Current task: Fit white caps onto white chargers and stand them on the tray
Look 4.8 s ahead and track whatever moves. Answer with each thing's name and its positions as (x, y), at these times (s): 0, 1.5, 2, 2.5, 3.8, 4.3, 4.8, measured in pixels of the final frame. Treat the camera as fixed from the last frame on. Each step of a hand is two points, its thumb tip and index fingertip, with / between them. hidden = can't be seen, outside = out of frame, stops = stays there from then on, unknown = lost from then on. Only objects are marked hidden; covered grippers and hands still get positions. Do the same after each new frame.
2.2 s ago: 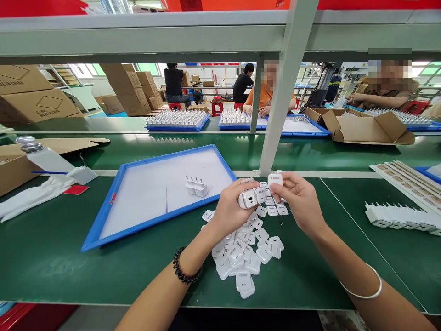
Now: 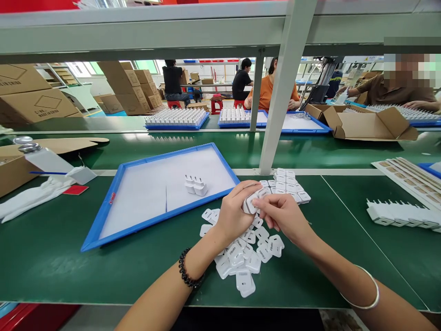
pair of white chargers: (255, 200) (238, 183) (208, 173) hidden (204, 175) stops
left hand: (257, 201)/(264, 189) (237, 182)/(244, 178) (231, 172)/(228, 165) unknown
right hand: (251, 200)/(265, 219) (261, 189)/(263, 176) (265, 179)/(260, 183) (280, 162)/(279, 161) (250, 208)/(243, 181) (254, 196)/(256, 194) (266, 179)/(268, 183)

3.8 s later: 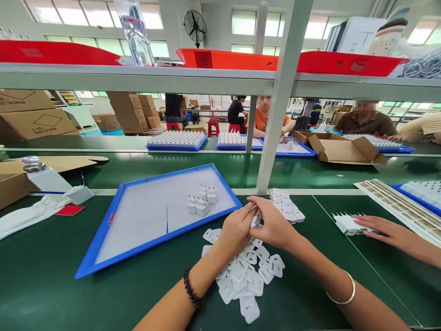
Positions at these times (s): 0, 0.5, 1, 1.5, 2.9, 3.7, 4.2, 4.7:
pair of white chargers: (256, 221) (258, 226) (261, 227) (250, 213) (257, 223) (243, 207) (247, 209) (248, 211)
white square cap: hidden hidden (264, 203) (262, 205) (263, 217) (249, 202) (252, 205) (252, 204)
white square cap: hidden hidden hidden hidden hidden hidden (270, 227) (254, 216)
left hand: (252, 223)/(260, 208) (266, 231)/(271, 218) (268, 235)/(271, 219) (258, 217)/(256, 204) (263, 228)/(265, 209) (253, 210)/(248, 198) (256, 214)/(251, 200) (249, 216)/(250, 200)
right hand: (253, 227)/(246, 201) (258, 214)/(259, 212) (267, 198)/(268, 202) (261, 206)/(266, 211) (259, 212)/(278, 223) (282, 275)/(274, 251) (269, 228)/(275, 227) (256, 217)/(262, 224)

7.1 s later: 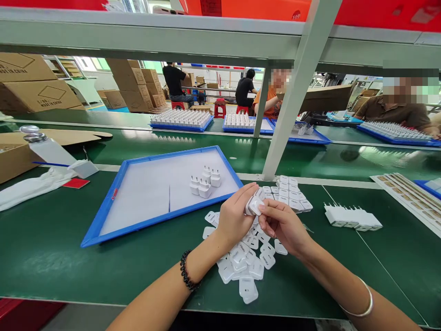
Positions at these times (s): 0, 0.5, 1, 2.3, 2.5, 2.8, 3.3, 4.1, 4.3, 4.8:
pair of white chargers: (254, 201) (255, 203) (256, 205) (265, 212) (267, 212) (245, 190) (171, 187) (174, 193) stops
pair of white chargers: (332, 215) (332, 215) (332, 215) (332, 215) (332, 215) (332, 215) (332, 215) (336, 208) (331, 210) (272, 215)
white square cap: (260, 194) (262, 196) (263, 197) (273, 204) (273, 206) (250, 183) hidden hidden hidden hidden
white square cap: (256, 206) (257, 208) (258, 209) (260, 218) (262, 215) (241, 192) hidden hidden hidden hidden
left hand: (252, 204)/(260, 189) (252, 205)/(262, 190) (255, 206)/(263, 190) (270, 215)/(274, 196) (270, 215)/(275, 197) (246, 192)/(250, 175) (201, 194)/(200, 186) (253, 207)/(255, 208) (275, 224)/(285, 214) (267, 222)/(282, 207)
right hand: (258, 205)/(266, 217) (258, 207)/(268, 220) (259, 208)/(270, 222) (259, 204)/(259, 196) (249, 217)/(265, 193) (251, 218)/(271, 181) (260, 193)/(261, 188) (326, 212)/(346, 205) (330, 214)/(342, 206) (266, 227)/(267, 192)

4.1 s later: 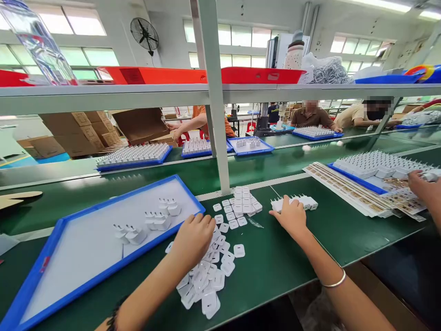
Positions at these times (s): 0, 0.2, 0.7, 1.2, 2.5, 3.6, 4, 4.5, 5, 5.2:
pair of white chargers: (278, 205) (274, 208) (221, 230) (192, 216) (200, 225) (206, 230) (211, 243) (215, 240) (205, 221) (204, 220)
white square cap: hidden hidden hidden hidden hidden (216, 213) (219, 228) (224, 225) (227, 203) (225, 206)
left hand: (207, 228)/(212, 227) (230, 236)/(237, 224) (221, 237)/(230, 219) (201, 217)/(201, 209) (210, 233)/(210, 220) (214, 242)/(218, 227) (222, 263)/(226, 243) (224, 255)/(226, 238) (216, 226)/(213, 214) (213, 223)/(210, 210)
right hand: (274, 211)/(286, 200) (276, 212)/(282, 202) (218, 242)/(217, 210) (203, 208)/(205, 210) (209, 213)/(210, 209) (216, 219)/(209, 216) (219, 234)/(213, 230) (222, 227)/(222, 223) (223, 207)/(228, 210) (224, 205)/(231, 214)

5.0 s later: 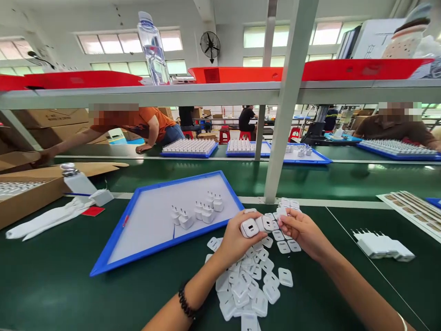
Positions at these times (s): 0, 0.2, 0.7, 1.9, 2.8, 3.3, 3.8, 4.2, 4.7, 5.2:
pair of white chargers: (258, 225) (257, 224) (258, 232) (261, 239) (262, 238) (265, 237) (266, 239) (276, 260) (268, 244) (261, 231)
white square cap: (283, 212) (281, 215) (271, 223) (274, 228) (274, 228) (277, 234) (279, 237) (290, 267) (282, 247) (269, 227)
white square cap: hidden hidden hidden hidden hidden hidden hidden hidden (280, 232) (283, 221)
left hand: (268, 235)/(264, 220) (265, 230)/(263, 214) (262, 232)/(265, 217) (259, 237)/(269, 223) (265, 238)/(270, 225) (280, 250)/(273, 228) (282, 251)/(277, 231) (289, 285)/(288, 259) (280, 262)/(279, 240) (269, 236)/(268, 222)
right hand: (279, 216)/(281, 220) (281, 214)/(286, 226) (277, 224)/(282, 236) (277, 227)/(284, 240) (275, 226)/(284, 245) (274, 222)/(278, 241) (283, 220)/(279, 235) (269, 232)/(275, 242) (275, 223)/(280, 234) (279, 225)/(281, 229)

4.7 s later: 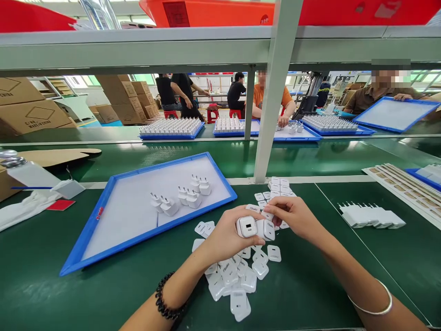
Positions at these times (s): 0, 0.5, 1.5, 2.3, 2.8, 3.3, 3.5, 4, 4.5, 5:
pair of white chargers: (255, 228) (247, 215) (251, 224) stops
white square cap: (269, 230) (256, 210) hidden hidden hidden hidden hidden hidden hidden hidden
white square cap: (267, 214) (270, 205) (251, 228) stops
left hand: (267, 244)/(266, 223) (256, 219)/(255, 206) (251, 224)/(260, 211) (252, 225)/(261, 213) (249, 225)/(261, 214) (255, 226)/(262, 214) (254, 226)/(262, 213) (256, 226)/(263, 215) (254, 225)/(263, 215) (255, 230)/(263, 215)
right hand: (262, 207)/(267, 216) (266, 209)/(268, 213) (252, 227)/(263, 240) (252, 227)/(265, 240) (253, 224)/(263, 238) (253, 226)/(262, 242) stops

